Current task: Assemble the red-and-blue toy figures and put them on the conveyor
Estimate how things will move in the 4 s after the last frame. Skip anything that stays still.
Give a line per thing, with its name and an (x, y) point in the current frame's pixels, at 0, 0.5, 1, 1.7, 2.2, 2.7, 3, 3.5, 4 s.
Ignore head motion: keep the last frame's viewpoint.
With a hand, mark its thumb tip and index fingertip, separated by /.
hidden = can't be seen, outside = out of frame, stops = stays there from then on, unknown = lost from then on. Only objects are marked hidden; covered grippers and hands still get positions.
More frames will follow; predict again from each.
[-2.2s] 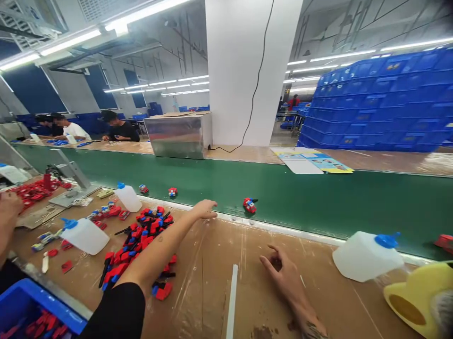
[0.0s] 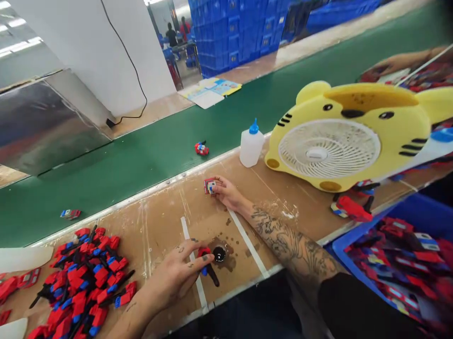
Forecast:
red, white and blue toy body: (211, 186) (210, 185) (208, 193) (209, 198) (207, 185) (186, 168) (194, 167) (206, 154) (206, 154)
red, white and blue toy body: (71, 215) (71, 215) (71, 215) (71, 215) (71, 215) (71, 215) (71, 215) (71, 215) (142, 189)
red-and-blue toy part with black rod: (205, 259) (212, 271) (190, 218) (201, 200) (201, 180) (187, 159) (194, 159) (205, 149) (205, 149)
red-and-blue toy part with black rod: hidden hidden hidden hidden hidden hidden hidden (103, 250) (90, 244)
left hand: (194, 266)/(213, 259) (213, 270)/(232, 269) (195, 225)/(187, 212) (200, 202)/(193, 196) (205, 184)/(192, 172) (185, 159)/(181, 157) (189, 168)/(178, 155) (105, 250)/(109, 241) (95, 251)/(103, 236)
right hand: (211, 191)/(210, 183) (213, 186)/(209, 179) (211, 196)/(206, 188) (202, 209)/(202, 193) (202, 203)/(204, 183) (201, 201)/(202, 191) (201, 202)/(204, 195) (193, 200)/(198, 198) (123, 200)/(117, 191)

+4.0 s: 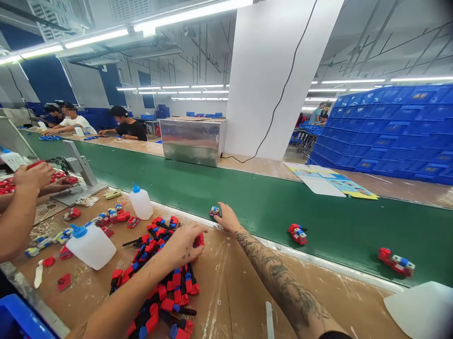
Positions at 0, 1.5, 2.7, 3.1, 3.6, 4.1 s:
red, white and blue toy body: (215, 212) (387, 337) (383, 336) (390, 326) (292, 226) (288, 228)
red-and-blue toy part with black rod: (199, 240) outside (349, 314) (369, 301) (301, 219) (295, 224)
left hand: (199, 250)/(208, 241) outside (328, 311)/(303, 282) (353, 305)/(322, 267) (287, 229)/(285, 215) (285, 235)/(279, 212)
right hand: (217, 217)/(217, 206) (345, 317)/(320, 286) (323, 319)/(321, 289) (337, 307)/(346, 291) (317, 288)/(328, 276) (317, 294)/(321, 280)

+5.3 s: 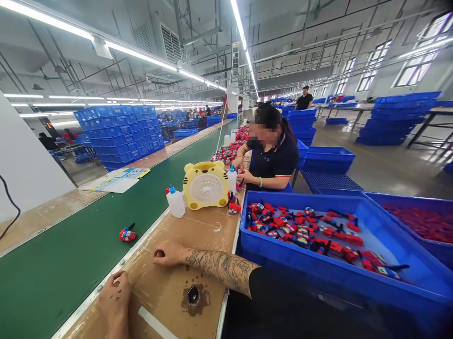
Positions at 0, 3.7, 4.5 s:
right hand: (153, 264)/(154, 259) (149, 253)/(136, 264) (151, 250)/(137, 262)

